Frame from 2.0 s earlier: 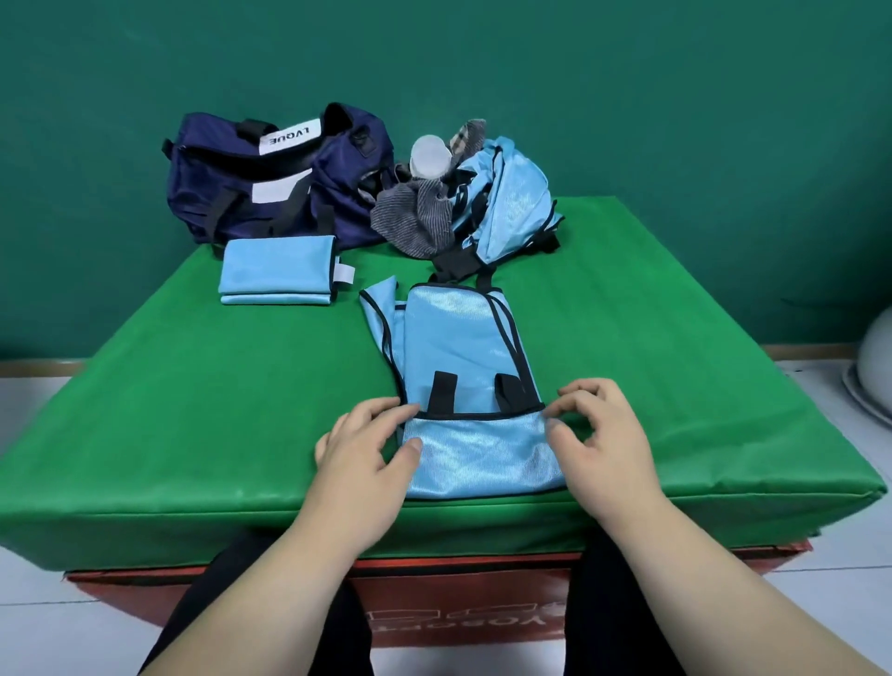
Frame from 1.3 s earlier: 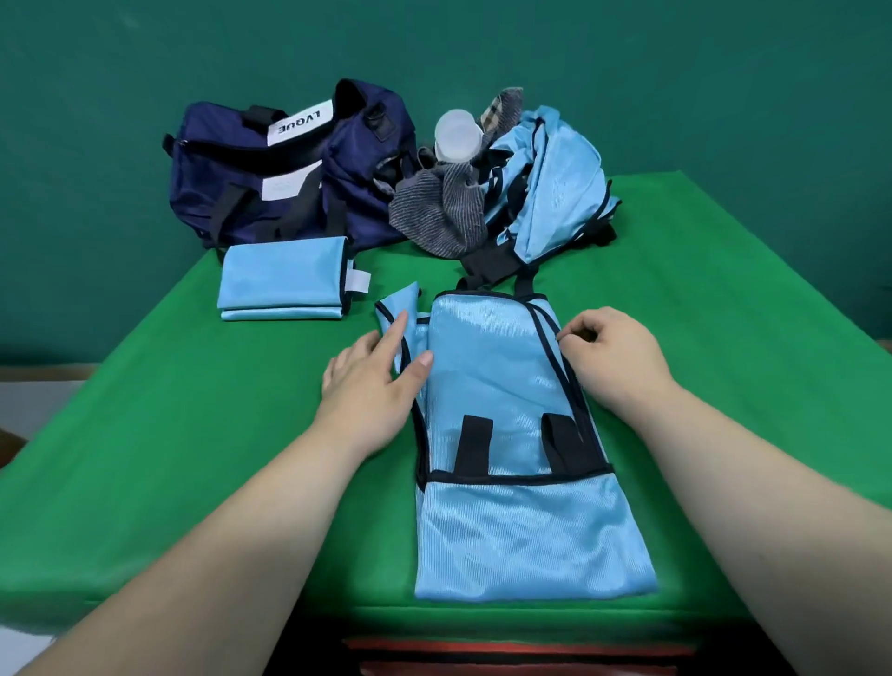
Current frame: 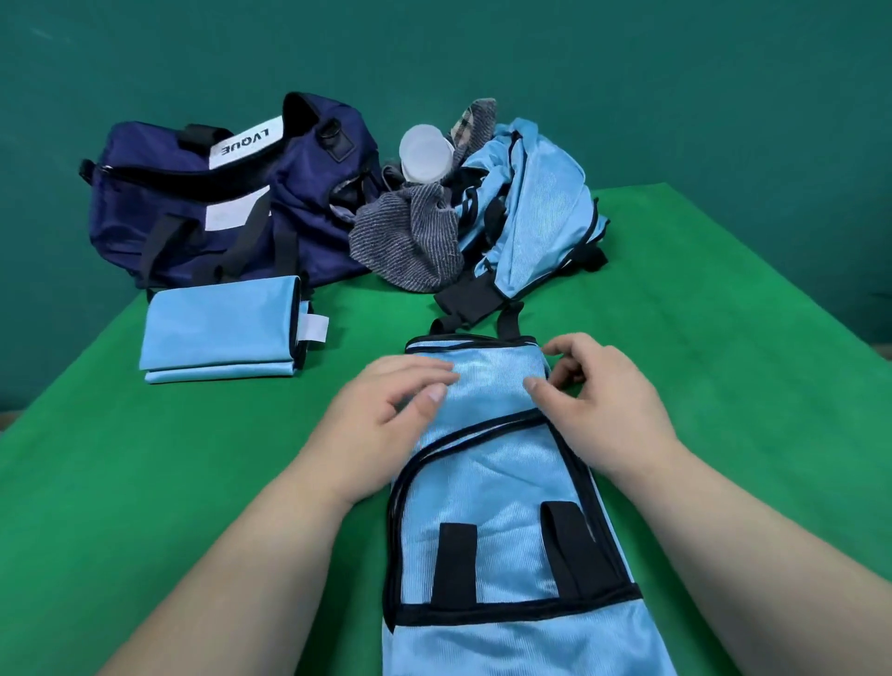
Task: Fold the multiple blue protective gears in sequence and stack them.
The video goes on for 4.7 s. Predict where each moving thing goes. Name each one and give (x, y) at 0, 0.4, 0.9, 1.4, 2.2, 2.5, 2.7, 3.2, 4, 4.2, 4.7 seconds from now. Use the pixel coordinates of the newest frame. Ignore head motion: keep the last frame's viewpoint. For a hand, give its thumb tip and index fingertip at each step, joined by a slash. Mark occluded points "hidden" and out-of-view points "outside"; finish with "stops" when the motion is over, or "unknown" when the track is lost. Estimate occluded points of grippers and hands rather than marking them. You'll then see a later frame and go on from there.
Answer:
light blue protective gear with black straps: (499, 509) (496, 501) (493, 513) (488, 512) (497, 504) (497, 500) (500, 499) (503, 556) (497, 565) (502, 564) (490, 505)
left hand: (442, 382)/(462, 374) (405, 354)/(430, 345) (402, 353)/(408, 344) (396, 333)/(408, 331) (418, 345)/(428, 326) (420, 338)/(428, 336) (412, 337)/(420, 325) (370, 552)/(390, 535) outside/(449, 632) outside/(452, 627) (406, 502)/(409, 456)
right hand: (527, 377)/(539, 355) (531, 389)/(523, 375) (534, 390)/(524, 378) (549, 390)/(524, 374) (547, 379)/(538, 356) (546, 383)/(534, 337) (548, 380)/(533, 339) (615, 541)/(603, 494) outside/(597, 652) (624, 670)/outside (560, 456)/(562, 431)

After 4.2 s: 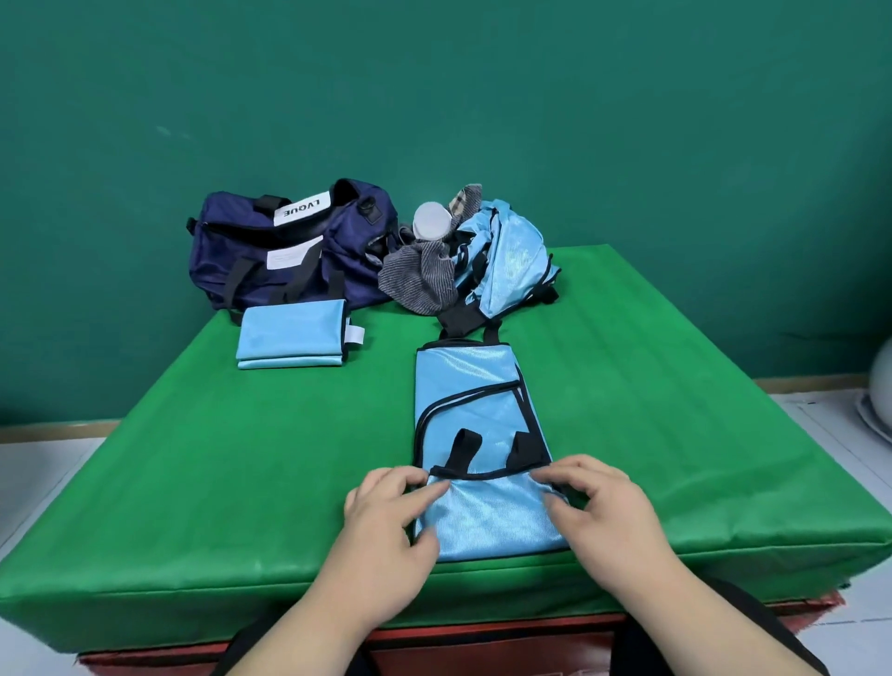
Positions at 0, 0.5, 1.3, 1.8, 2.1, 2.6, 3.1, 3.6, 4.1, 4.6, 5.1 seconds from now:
light blue protective gear with black straps: (479, 453) (473, 424) (484, 456) (489, 513) (489, 509) (488, 500) (495, 492) (496, 495) (493, 492) (498, 477) (500, 486)
left hand: (428, 524)/(451, 481) (424, 421)/(429, 388) (440, 407)/(447, 386) (470, 489)/(473, 432) (470, 484)/(466, 420) (461, 473)/(464, 421) (446, 558)/(459, 496) (450, 641)/(460, 549) (445, 630)/(460, 539) (440, 567)/(446, 545) (432, 479)/(433, 468)
right hand: (544, 501)/(528, 488) (513, 394)/(512, 376) (510, 405)/(502, 375) (489, 470)/(488, 419) (489, 460)/(495, 407) (488, 457)/(494, 406) (546, 493)/(527, 448) (565, 605)/(541, 533) (569, 589)/(551, 534) (576, 546)/(577, 537) (561, 460)/(574, 465)

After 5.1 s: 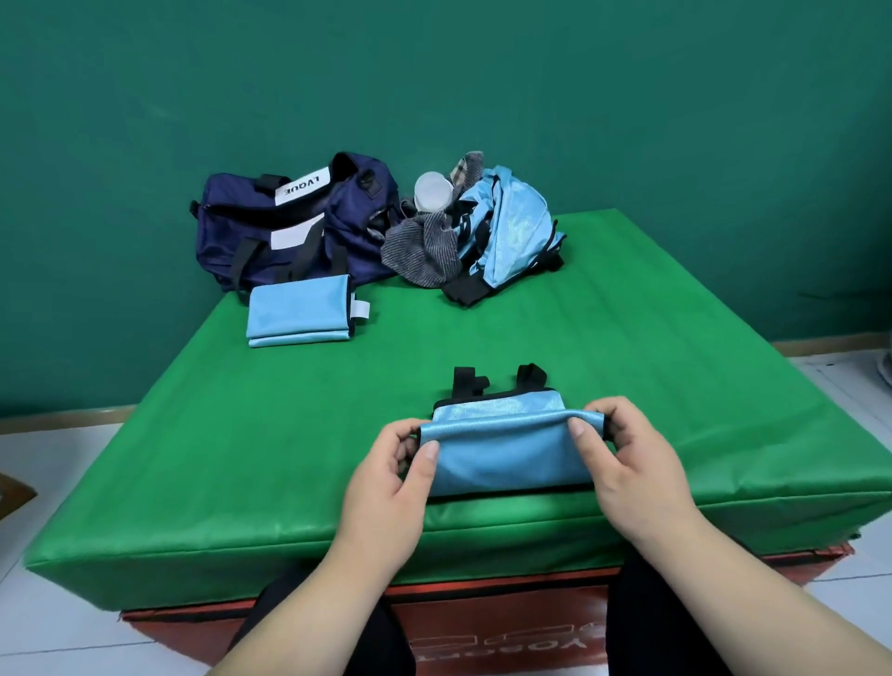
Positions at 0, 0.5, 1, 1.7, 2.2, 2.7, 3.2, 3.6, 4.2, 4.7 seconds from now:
light blue protective gear with black straps: (505, 446) (500, 434) (496, 430) (496, 436) (498, 438) (486, 442) (360, 421) (294, 308) (303, 301) (298, 300)
left hand: (438, 441)/(438, 430) (448, 418)/(425, 382) (511, 471)/(484, 434) (446, 431)/(446, 405) (453, 439)/(446, 403) (433, 470)/(428, 411) (308, 459)/(305, 399) (254, 330)/(250, 288) (265, 311)/(272, 282) (262, 320)/(263, 280)
right hand: (563, 418)/(577, 423) (542, 385)/(562, 392) (502, 418)/(497, 393) (546, 422)/(539, 394) (543, 423)/(538, 391) (539, 446)/(529, 396) (429, 431)/(402, 388) (340, 312)/(321, 275) (347, 300)/(332, 272) (349, 298)/(324, 270)

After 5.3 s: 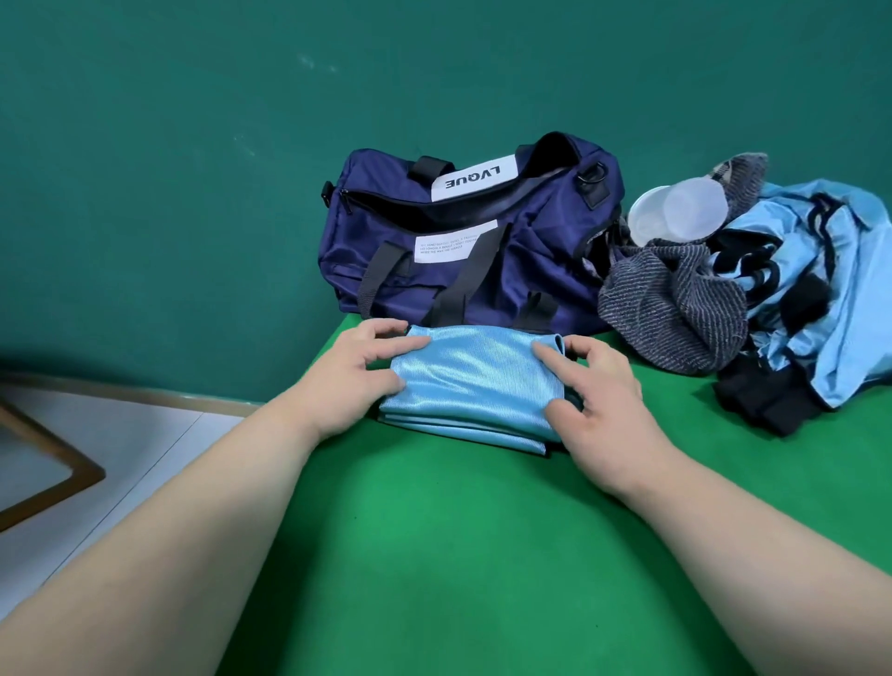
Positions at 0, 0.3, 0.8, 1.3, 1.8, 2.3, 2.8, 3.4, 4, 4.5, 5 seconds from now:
left hand: (407, 382)/(433, 342) (421, 369)/(433, 344) (421, 390)/(432, 344) (411, 435)/(425, 348) (411, 403)/(417, 340) (403, 372)/(423, 332) (400, 374)/(424, 334) (389, 384)/(376, 316) (682, 633)/(643, 492) outside outside/(842, 407)
right hand: (552, 403)/(530, 343) (534, 400)/(528, 345) (532, 412)/(527, 340) (541, 408)/(530, 346) (535, 408)/(527, 344) (539, 405)/(534, 335) (533, 412)/(527, 341) (551, 383)/(555, 318) (749, 533)/(788, 417) outside (877, 340)/(871, 311)

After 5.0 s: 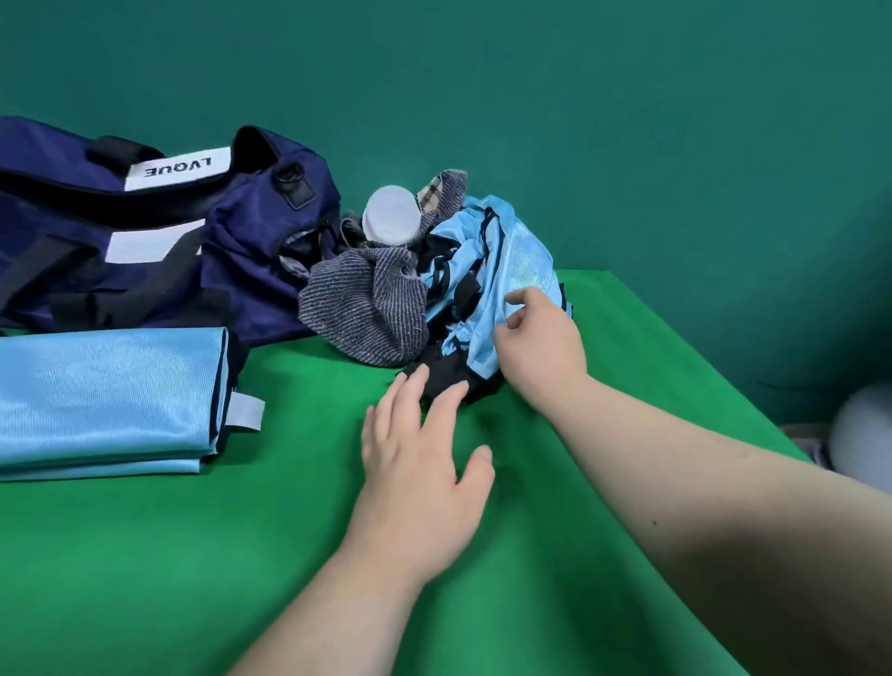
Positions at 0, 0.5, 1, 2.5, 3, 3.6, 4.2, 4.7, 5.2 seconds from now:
light blue protective gear with black straps: (519, 286) (651, 335) outside outside outside outside outside outside outside
left hand: (481, 449)/(460, 382) (518, 517)/(494, 424) outside outside outside outside outside outside outside
right hand: (506, 324)/(507, 301) (715, 349)/(707, 310) outside outside outside outside outside outside outside

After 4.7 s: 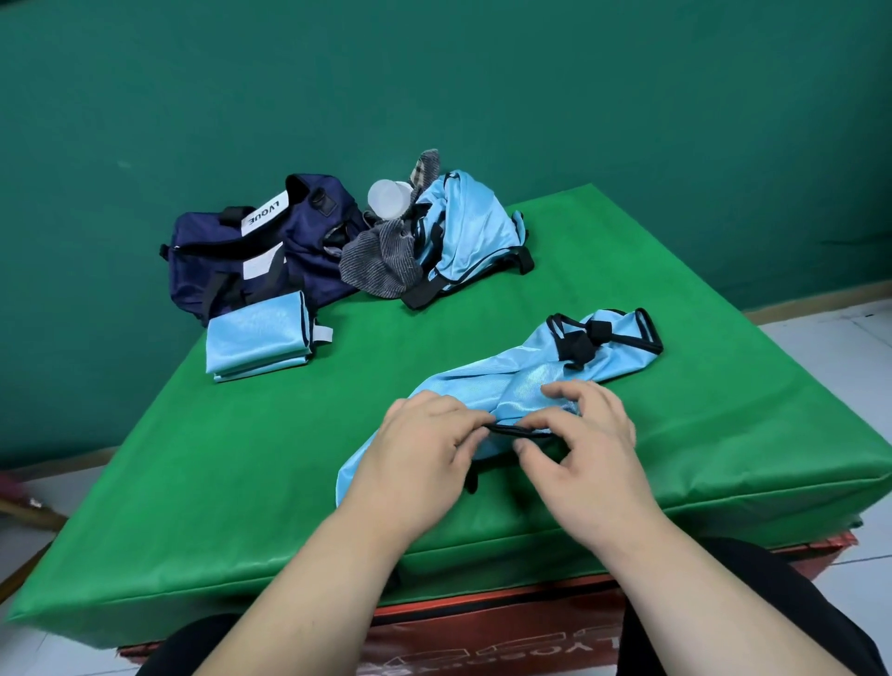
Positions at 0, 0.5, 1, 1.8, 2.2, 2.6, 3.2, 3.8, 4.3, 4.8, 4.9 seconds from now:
light blue protective gear with black straps: (495, 390) (499, 391) (502, 405) (320, 572) hidden hidden outside outside outside outside outside
left hand: (481, 430)/(492, 422) (488, 431)/(498, 419) (478, 449)/(500, 436) (151, 194)/(192, 227) unknown
right hand: (517, 445)/(515, 431) (517, 437)/(514, 432) (502, 453)/(521, 465) (282, 280)/(339, 277) unknown

